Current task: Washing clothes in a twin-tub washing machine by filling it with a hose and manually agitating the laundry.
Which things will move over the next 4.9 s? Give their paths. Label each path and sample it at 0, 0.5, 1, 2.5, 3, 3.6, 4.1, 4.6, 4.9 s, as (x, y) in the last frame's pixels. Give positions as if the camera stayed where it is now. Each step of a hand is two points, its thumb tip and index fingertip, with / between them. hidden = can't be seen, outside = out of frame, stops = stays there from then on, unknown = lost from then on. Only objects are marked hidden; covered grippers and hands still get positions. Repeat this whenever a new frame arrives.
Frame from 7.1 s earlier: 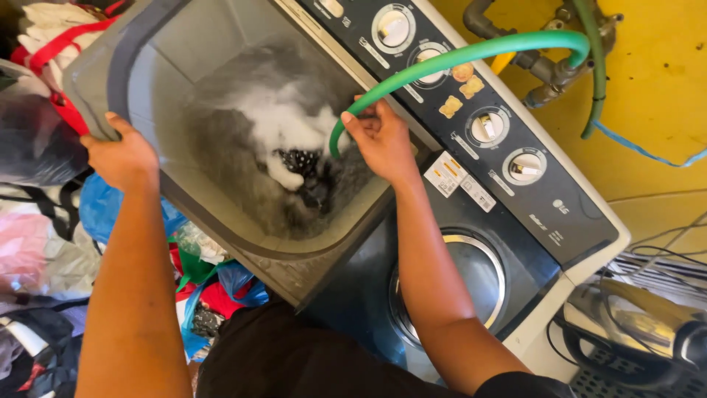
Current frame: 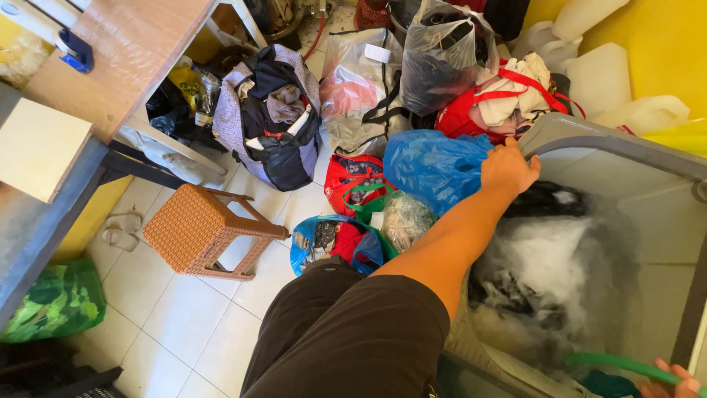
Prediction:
green water hose: hidden (612, 380) (626, 384) outside outside outside outside outside outside
left hand: (535, 158)/(513, 147) (535, 158)/(512, 151) (536, 159)/(513, 152) (539, 160)/(512, 153) (534, 161)/(507, 156) (530, 166)/(507, 159) (529, 166)/(505, 156) stops

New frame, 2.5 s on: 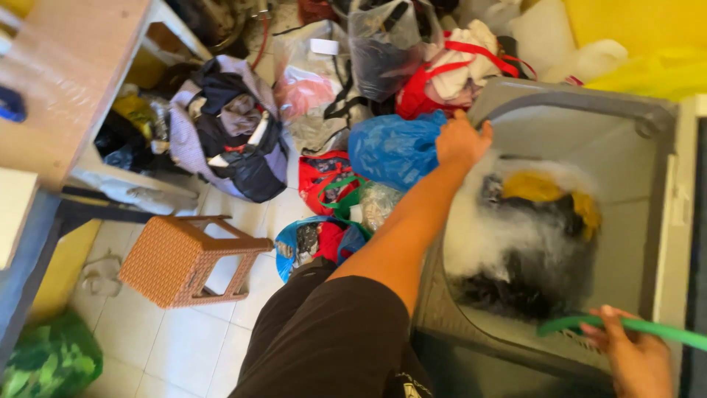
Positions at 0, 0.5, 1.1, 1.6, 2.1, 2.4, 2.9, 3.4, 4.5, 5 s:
green water hose: (646, 327) outside outside outside outside (699, 354) (625, 323) (613, 315) (624, 316) (624, 313)
left hand: (487, 122)/(462, 120) (483, 124)/(458, 124) (480, 130)/(458, 127) (480, 130)/(456, 124) (478, 130)/(454, 127) (478, 130)/(453, 127) (472, 126)/(450, 123) (472, 124)/(452, 120) (477, 124)/(458, 121) (480, 123)/(459, 121)
right hand: (605, 308)/(597, 311) (619, 318)/(623, 315) (633, 308)/(619, 301) (627, 308)/(605, 302) (610, 335)/(615, 322) (608, 309)/(604, 309) (594, 301)/(576, 313) (596, 294)/(575, 305) (618, 295)/(606, 288) (622, 293)/(614, 289)

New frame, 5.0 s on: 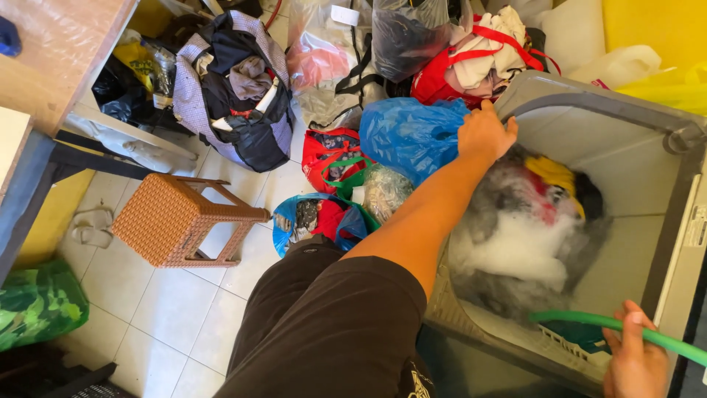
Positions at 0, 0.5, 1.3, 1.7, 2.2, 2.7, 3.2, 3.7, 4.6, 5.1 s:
green water hose: (635, 329) (641, 349) (635, 352) (650, 343) outside outside outside outside outside outside
left hand: (512, 120)/(490, 114) (513, 119)/(491, 114) (512, 120)/(489, 114) (505, 121)/(480, 114) (502, 125)/(478, 119) (503, 127)/(480, 120) (501, 127)/(477, 117) (502, 127)/(478, 120) (503, 127)/(475, 115) (504, 126)/(479, 120)
right hand: (638, 310)/(627, 305) (640, 308)/(616, 306) (602, 311)/(595, 297) (594, 309)/(595, 301) (574, 328)/(572, 326) (602, 323)/(598, 317) (614, 319)/(604, 306) (603, 322)/(584, 316) (615, 329)/(604, 310) (630, 325)/(620, 322)

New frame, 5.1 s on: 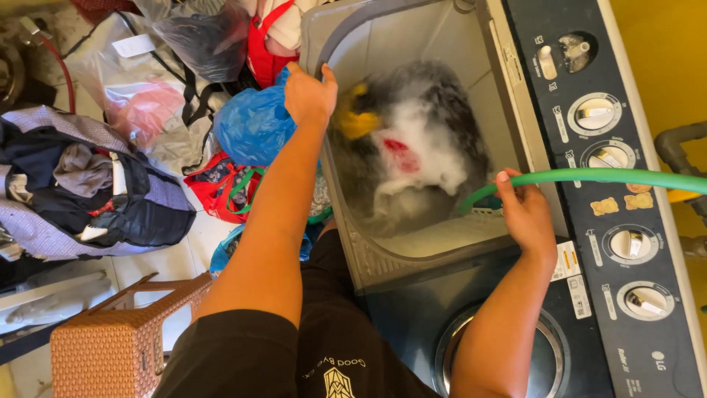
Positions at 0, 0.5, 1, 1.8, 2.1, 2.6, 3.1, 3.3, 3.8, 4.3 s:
green water hose: (591, 175) (574, 172) (607, 171) (619, 172) (621, 174) (622, 170) (656, 175) (656, 172) (663, 169) (653, 173)
right hand: (503, 175)/(502, 173) (497, 169)/(494, 171) (502, 168)/(497, 169) (487, 168)/(493, 172) (488, 170)/(494, 171) (486, 171)/(493, 169) (489, 170)/(495, 167) (488, 173)/(494, 169) (492, 166)/(489, 195) (485, 172)/(492, 167)

